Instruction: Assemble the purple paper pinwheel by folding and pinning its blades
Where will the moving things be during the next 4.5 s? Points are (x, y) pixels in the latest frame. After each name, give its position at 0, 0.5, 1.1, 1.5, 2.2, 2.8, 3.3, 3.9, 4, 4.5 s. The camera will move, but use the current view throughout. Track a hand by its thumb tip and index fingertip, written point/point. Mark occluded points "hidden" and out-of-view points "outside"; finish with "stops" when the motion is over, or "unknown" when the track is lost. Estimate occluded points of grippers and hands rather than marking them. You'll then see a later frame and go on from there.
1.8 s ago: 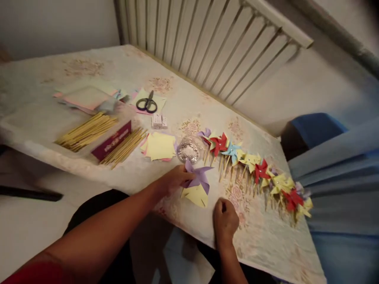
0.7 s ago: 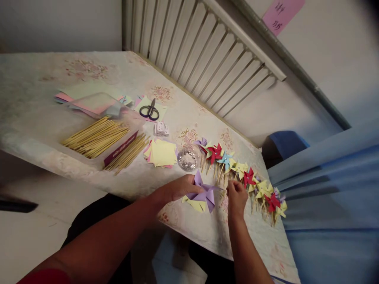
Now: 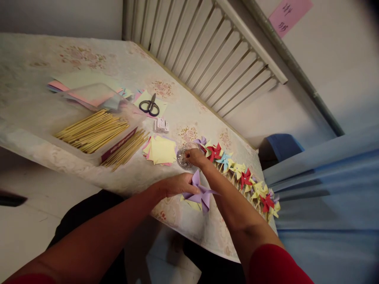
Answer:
purple paper pinwheel: (201, 192) (200, 191) (204, 191) (207, 191) (209, 182) stops
right hand: (187, 160)/(185, 161) (186, 158)/(184, 160) (188, 156)/(186, 159) (198, 155)/(196, 157) (213, 200)/(208, 201) (213, 199)/(211, 198) (209, 202)/(205, 204) (213, 210)/(211, 206) (213, 210)/(211, 207) (209, 204)/(207, 202)

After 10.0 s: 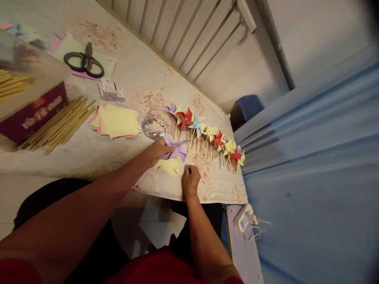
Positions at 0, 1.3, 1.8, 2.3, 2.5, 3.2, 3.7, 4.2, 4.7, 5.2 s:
small metal thumbtack: hidden (193, 161) (177, 151) (177, 151) (177, 151) (177, 152) hidden hidden hidden hidden
right hand: (188, 168)/(185, 168) (194, 162)/(193, 163) (180, 151)/(179, 152) (180, 151)/(178, 152) (180, 151)/(178, 152) (179, 152)/(177, 154) stops

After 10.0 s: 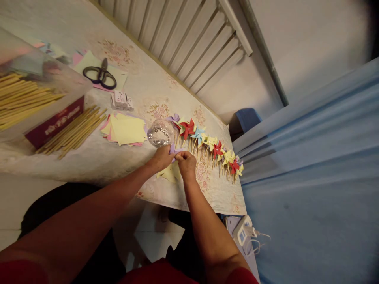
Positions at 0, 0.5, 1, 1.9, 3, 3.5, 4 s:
purple paper pinwheel: (174, 151) (174, 151) (173, 151) (175, 154) (175, 156) (171, 159) (154, 162)
left hand: (173, 154)/(173, 155) (173, 154)/(173, 155) (174, 154)/(173, 155) (176, 156)/(177, 155) (180, 162)/(177, 158) (173, 161)/(171, 156) (157, 165)/(149, 163)
right hand: (177, 155)/(177, 158) (177, 155)/(177, 158) (176, 154)/(178, 157) (178, 156)/(179, 159) (176, 159)/(177, 160) (196, 179)/(193, 179) (196, 182)/(191, 181)

